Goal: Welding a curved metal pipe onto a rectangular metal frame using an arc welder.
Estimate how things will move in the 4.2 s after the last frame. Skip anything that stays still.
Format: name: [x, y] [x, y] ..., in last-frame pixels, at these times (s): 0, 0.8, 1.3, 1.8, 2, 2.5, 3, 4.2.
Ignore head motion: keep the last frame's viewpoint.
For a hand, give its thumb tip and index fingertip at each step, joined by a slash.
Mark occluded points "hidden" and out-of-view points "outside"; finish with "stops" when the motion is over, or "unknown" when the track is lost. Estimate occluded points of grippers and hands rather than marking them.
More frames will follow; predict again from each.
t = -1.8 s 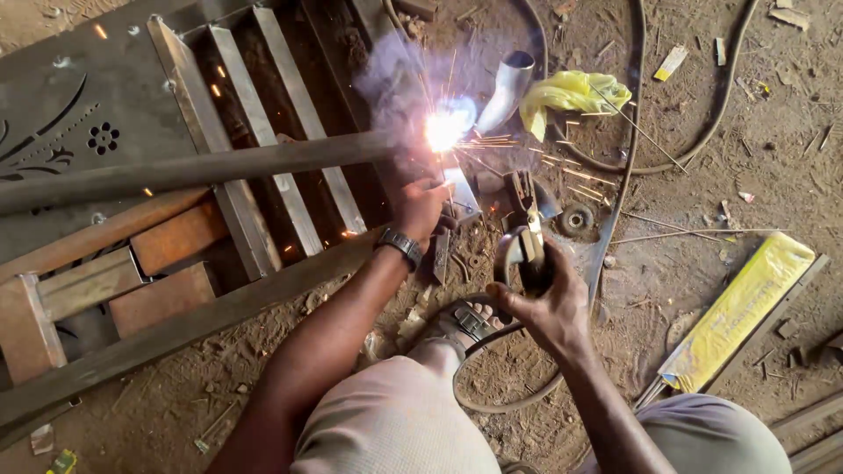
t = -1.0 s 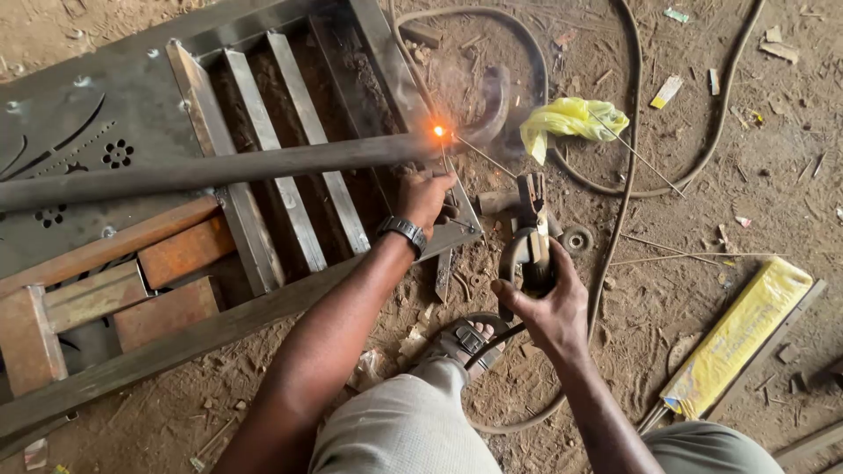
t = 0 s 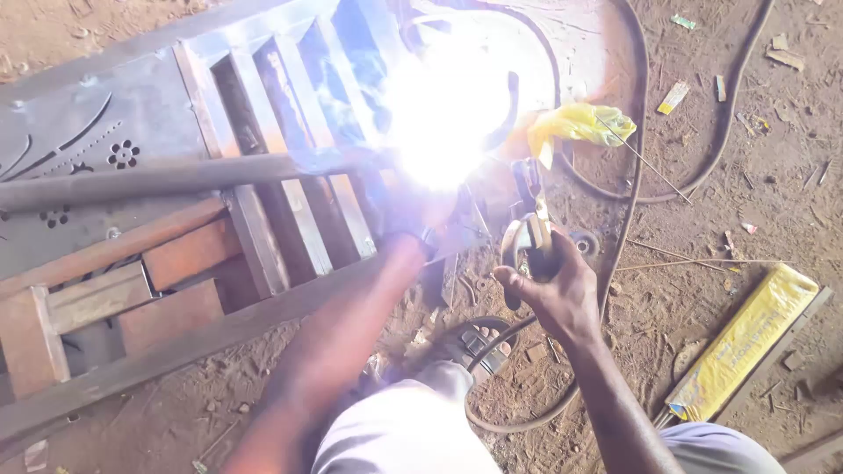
welding electrode holder with electrode: [532, 226] [538, 221] [537, 224] [537, 221] [536, 220] [548, 249] [554, 236] [542, 221]
left hand: [459, 168]/[454, 175] [460, 166]/[462, 177] [461, 169]/[462, 178] [460, 170]/[462, 177] [461, 169]/[463, 173] [462, 168]/[463, 173] [467, 167]/[464, 175] [451, 198]/[451, 210]
right hand: [499, 274]/[547, 226] [509, 271]/[557, 221] [509, 271]/[556, 223] [509, 268]/[551, 220] [507, 269]/[553, 222] [573, 235]/[537, 241] [529, 266]/[551, 234] [516, 268]/[561, 225]

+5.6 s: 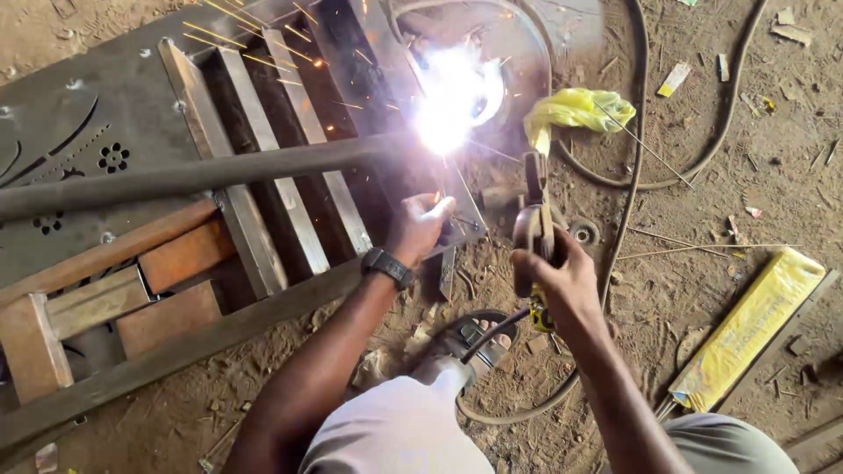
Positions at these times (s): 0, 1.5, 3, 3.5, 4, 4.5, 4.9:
thin welding filler rod: [443, 179] [449, 160] hidden [448, 159] stops
left hand: [450, 202]/[451, 212] [462, 177]/[462, 187] [454, 158]/[437, 149] [457, 168]/[453, 169] [457, 170]/[455, 168] [452, 170]/[451, 173] [457, 172]/[459, 181]
right hand: [525, 256]/[535, 235] [505, 271]/[547, 229] [496, 270]/[531, 223] [501, 269]/[547, 219] [499, 272]/[539, 225] [499, 271]/[532, 227] [504, 273]/[546, 227]

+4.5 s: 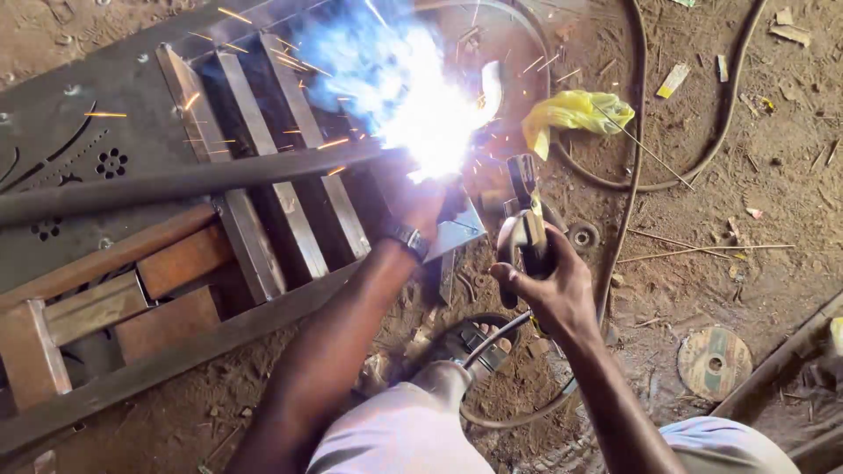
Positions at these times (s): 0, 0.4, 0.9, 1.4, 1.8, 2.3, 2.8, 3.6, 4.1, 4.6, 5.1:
left hand: [452, 169]/[452, 172] [457, 171]/[460, 180] [459, 175]/[459, 183] [450, 169]/[451, 172] [457, 175]/[458, 184] [456, 180]/[457, 186] [448, 186]/[448, 186] [455, 179]/[457, 190] [449, 180]/[439, 177] [453, 181]/[452, 193] [453, 186]/[453, 198]
right hand: [499, 270]/[533, 226] [504, 272]/[546, 226] [502, 275]/[539, 231] [502, 270]/[525, 231] [504, 272]/[543, 227] [502, 276]/[537, 229] [501, 272]/[536, 228] [500, 276]/[544, 230] [501, 276]/[529, 230] [494, 289]/[547, 235] [489, 290]/[541, 235]

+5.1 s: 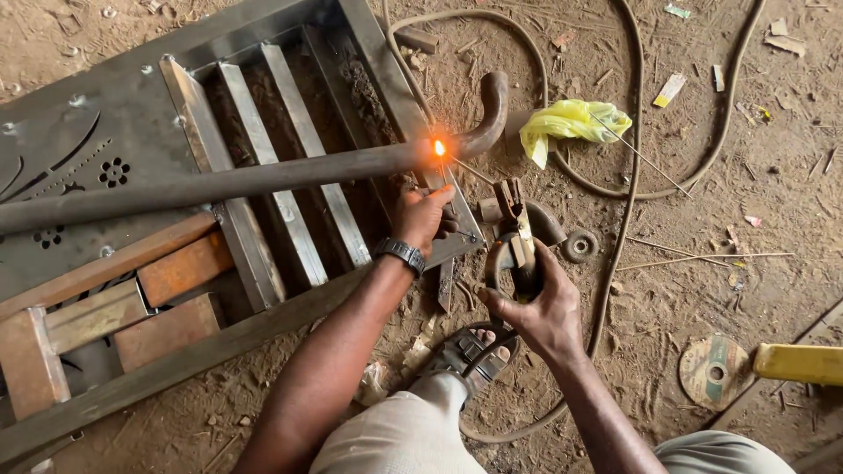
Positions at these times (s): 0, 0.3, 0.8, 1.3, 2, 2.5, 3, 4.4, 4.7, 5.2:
thin welding filler rod: [444, 175] [443, 179] [442, 182] [444, 177] hidden hidden [442, 187] [441, 188] [443, 190] [443, 199]
left hand: [450, 191]/[451, 203] [451, 190]/[451, 202] [451, 193]/[449, 198] [449, 191]/[449, 204] [449, 217]/[452, 230] [447, 210]/[451, 214] [449, 204]/[451, 225] [447, 206]/[448, 226] stops

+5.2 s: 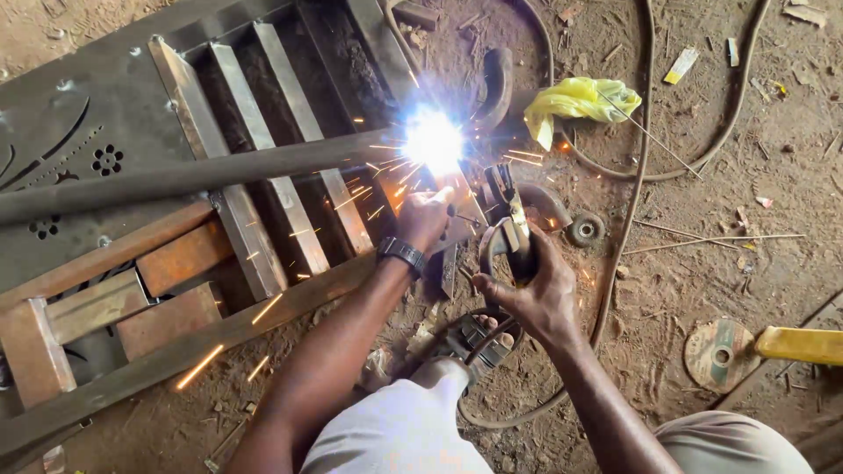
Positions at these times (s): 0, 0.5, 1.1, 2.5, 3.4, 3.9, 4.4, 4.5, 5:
welding electrode holder with electrode: [514, 225] [515, 226] [510, 229] [520, 231] [492, 241] stops
thin welding filler rod: [445, 182] [445, 174] [444, 174] [427, 203] [438, 231] stops
left hand: [447, 195]/[450, 214] [448, 192]/[451, 215] [449, 192]/[450, 214] [440, 219]/[440, 238] [444, 260]/[454, 278] stops
right hand: [475, 284]/[526, 227] [478, 282]/[533, 221] [474, 285]/[527, 224] [481, 286]/[533, 226] [457, 294]/[509, 231] [455, 293]/[505, 232] [456, 294]/[511, 234] [456, 295]/[512, 234] [453, 296]/[505, 231]

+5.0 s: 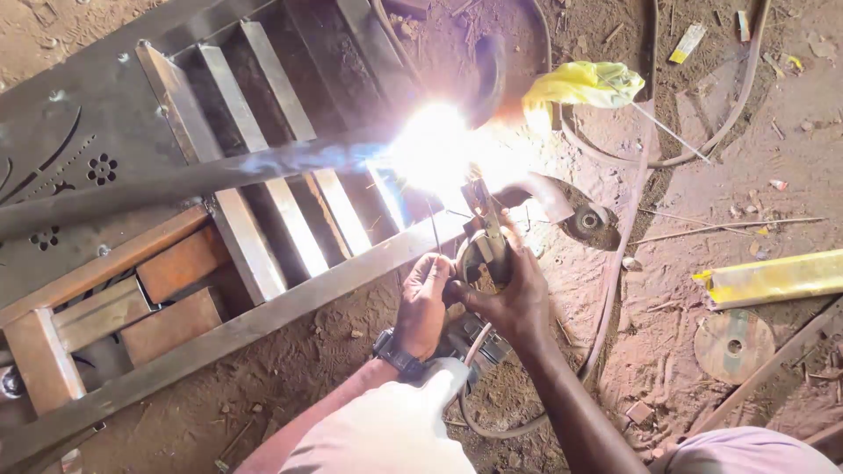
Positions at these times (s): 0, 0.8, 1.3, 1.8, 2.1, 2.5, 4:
welding electrode holder with electrode: [487, 237] [564, 250] [595, 246] [627, 253] [640, 251] [573, 269] [513, 232]
thin welding filler rod: [435, 229] [323, 94] [335, 117] [346, 151] [335, 149] [425, 222] [417, 218]
long metal pipe with curved end: [244, 169] [249, 182] [252, 189] [251, 221] [248, 225] [236, 221] [236, 221]
left hand: [440, 259]/[452, 271] [312, 114]/[310, 126] [331, 146]/[323, 155] [337, 171]/[333, 181] [331, 178]/[327, 186] [415, 243]/[426, 255] [414, 236]/[426, 255]
right hand: [450, 292]/[500, 224] [523, 283]/[574, 252] [548, 276]/[607, 248] [589, 267]/[638, 253] [607, 269]/[654, 253] [556, 328]/[601, 265] [480, 297]/[526, 227]

